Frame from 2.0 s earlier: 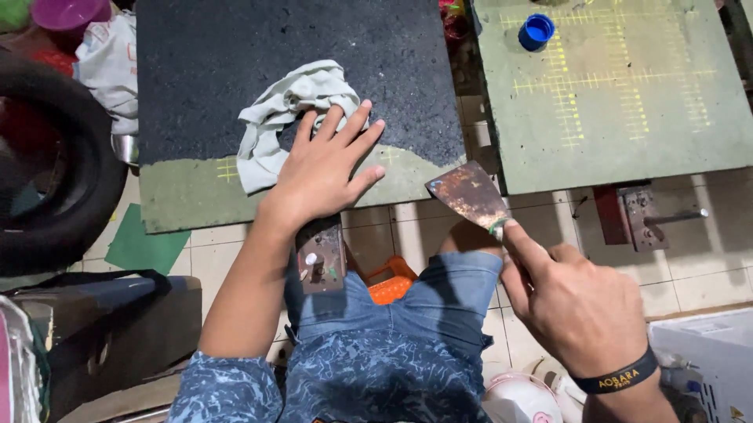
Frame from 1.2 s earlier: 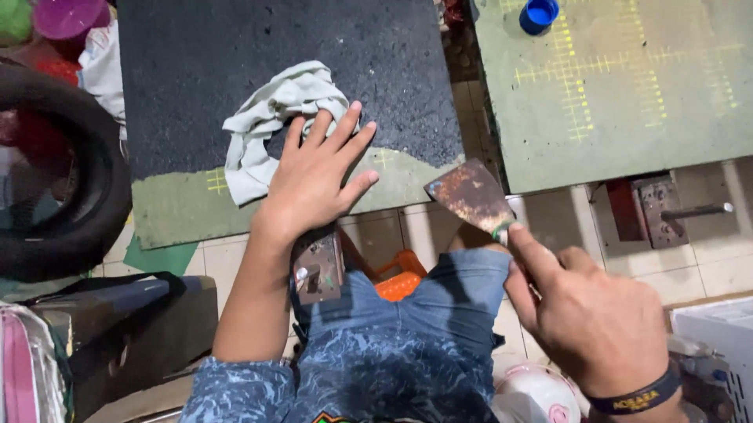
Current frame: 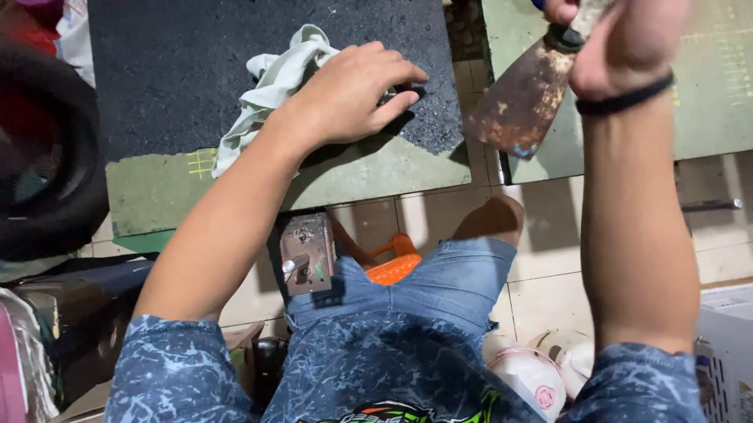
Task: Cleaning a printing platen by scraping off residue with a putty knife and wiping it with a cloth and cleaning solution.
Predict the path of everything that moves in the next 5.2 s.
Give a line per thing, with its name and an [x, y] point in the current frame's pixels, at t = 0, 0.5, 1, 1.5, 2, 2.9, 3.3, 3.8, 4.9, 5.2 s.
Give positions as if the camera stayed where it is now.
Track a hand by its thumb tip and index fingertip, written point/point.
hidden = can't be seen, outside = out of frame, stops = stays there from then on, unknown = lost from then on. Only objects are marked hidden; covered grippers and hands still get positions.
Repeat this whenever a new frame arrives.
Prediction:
rusty putty knife: [487, 115] [459, 47] [457, 64] [461, 58] [457, 60] [457, 75] [458, 76] [457, 80] [446, 85] [449, 80]
pale green cloth: [277, 88] [277, 88] [277, 88] [337, 91] [291, 75] [185, 40] stops
left hand: [414, 95]/[422, 82] [441, 86]/[414, 100] [439, 88]/[407, 101] [338, 112]/[336, 49] unknown

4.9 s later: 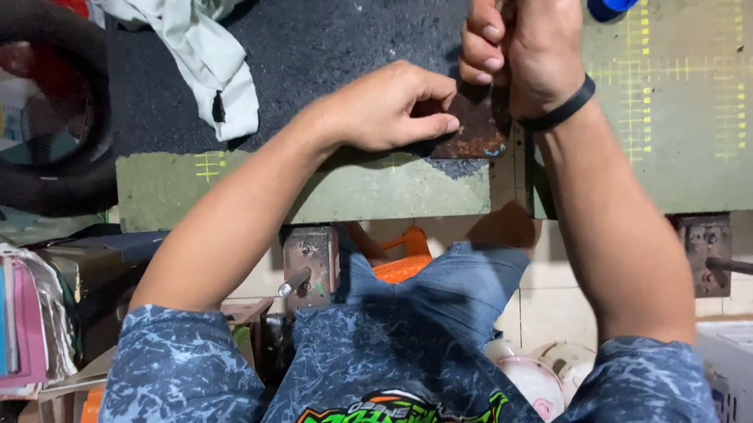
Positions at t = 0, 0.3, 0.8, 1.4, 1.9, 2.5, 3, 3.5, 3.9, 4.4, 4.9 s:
rusty putty knife: [478, 103] [481, 98] [485, 102] [489, 94] [487, 103] [481, 105] [486, 95] [471, 104] [461, 113] [508, 89] [515, 96]
left hand: [457, 121]/[429, 120] [458, 119]/[433, 117] [452, 126]/[419, 118] [460, 114]/[436, 116] [459, 126]/[425, 118] [451, 129]/[417, 118] [463, 118]/[433, 119] [449, 131]/[421, 126] [446, 137]/[417, 140] [485, 109]/[452, 117] [488, 120]/[457, 125]
right hand: outside/[500, 27] outside/[503, 27] outside/[500, 38] outside/[510, 20] outside/[501, 36] outside/[494, 41] outside/[514, 18] outside/[493, 43] outside/[477, 34] outside/[529, 12] outside/[527, 37]

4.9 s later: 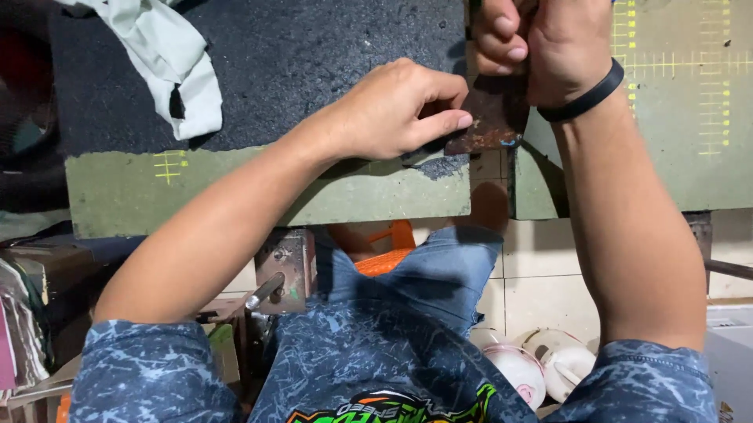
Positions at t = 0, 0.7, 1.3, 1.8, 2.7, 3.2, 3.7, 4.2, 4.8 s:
rusty putty knife: [495, 94] [480, 103] [476, 105] [508, 86] [483, 110] [459, 92] [453, 109] [479, 66] [450, 111]
left hand: [468, 118]/[435, 124] [453, 125]/[421, 126] [445, 130]/[414, 126] [480, 105]/[446, 113] [449, 134]/[415, 132] [432, 117]/[394, 119] [428, 134]/[391, 133] [446, 88]/[417, 96] [427, 137]/[396, 138]
right hand: outside/[508, 30] outside/[506, 39] outside/[494, 43] outside/[536, 13] outside/[496, 43] outside/[468, 20] outside/[468, 37] outside outside/[458, 39]

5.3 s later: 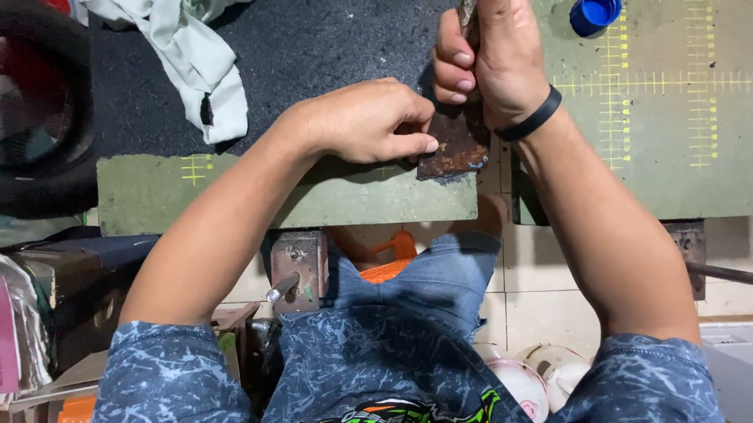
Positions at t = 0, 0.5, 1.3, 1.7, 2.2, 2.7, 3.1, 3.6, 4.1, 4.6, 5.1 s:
rusty putty knife: [458, 121] [487, 86] [479, 114] [475, 118] [468, 119] [469, 121] [495, 104] [475, 124] [475, 125] [501, 91] [573, 48]
left hand: [435, 148]/[405, 144] [461, 107]/[427, 117] [448, 137]/[417, 139] [446, 142]/[413, 141] [444, 142]/[411, 142] [442, 148]/[409, 145] [466, 125]/[431, 132] [446, 147]/[417, 148] [445, 149]/[414, 147] [453, 114]/[451, 119] [422, 230]/[427, 167]
right hand: outside/[471, 57] outside/[518, 1] outside/[491, 47] outside/[487, 45] outside/[477, 39] outside/[466, 2] outside/[528, 11] outside/[485, 33] outside/[487, 23] outside outside

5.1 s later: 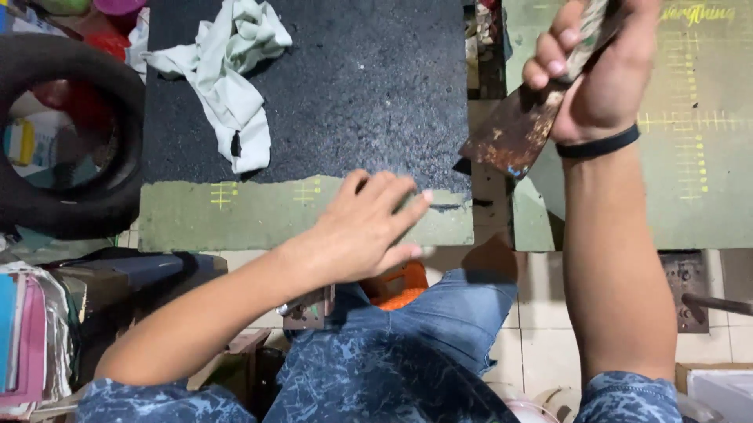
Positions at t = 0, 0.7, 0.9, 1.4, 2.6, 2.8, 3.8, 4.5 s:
rusty putty knife: [546, 94] [466, 146] [465, 144] [462, 148] [475, 157] [496, 118] [466, 150] [489, 149]
left hand: [419, 253]/[424, 195] [418, 260]/[430, 213] [412, 252]/[427, 211] [414, 243]/[428, 213] [419, 268]/[416, 206] [422, 272]/[431, 199] [416, 251]/[438, 216] [411, 287]/[430, 212]
right hand: outside/[579, 37] [473, 31]/[458, 38] [467, 28]/[455, 37] [464, 36]/[455, 45] [523, 34]/[475, 41] [564, 2]/[527, 49] [472, 38]/[454, 48] [552, 26]/[510, 71]

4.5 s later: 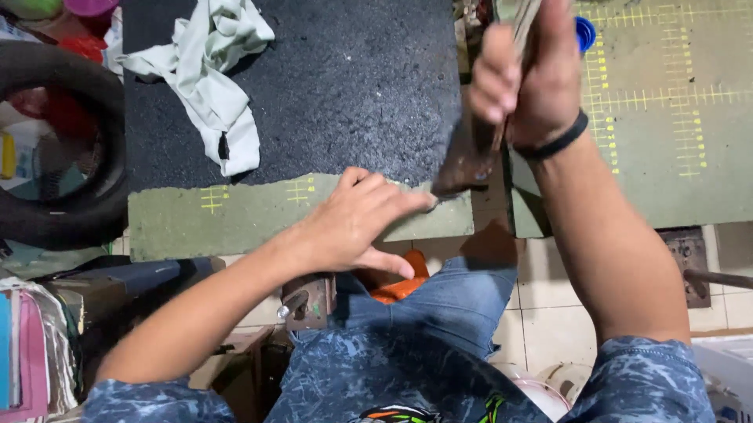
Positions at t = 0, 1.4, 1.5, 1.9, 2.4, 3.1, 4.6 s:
rusty putty knife: [485, 135] [474, 127] [469, 128] [466, 135] [471, 137] [460, 139] [460, 143]
left hand: [411, 281]/[426, 203] [429, 245]/[446, 198] [429, 244]/[446, 198] [430, 238]/[446, 201] [427, 239]/[444, 204] [439, 236]/[448, 212] [428, 241]/[445, 207]
right hand: [547, 1]/[503, 52] [490, 13]/[460, 11] [489, 17]/[459, 14] [479, 17]/[440, 19] [487, 16]/[445, 20] [467, 22]/[427, 32] [465, 26]/[432, 34]

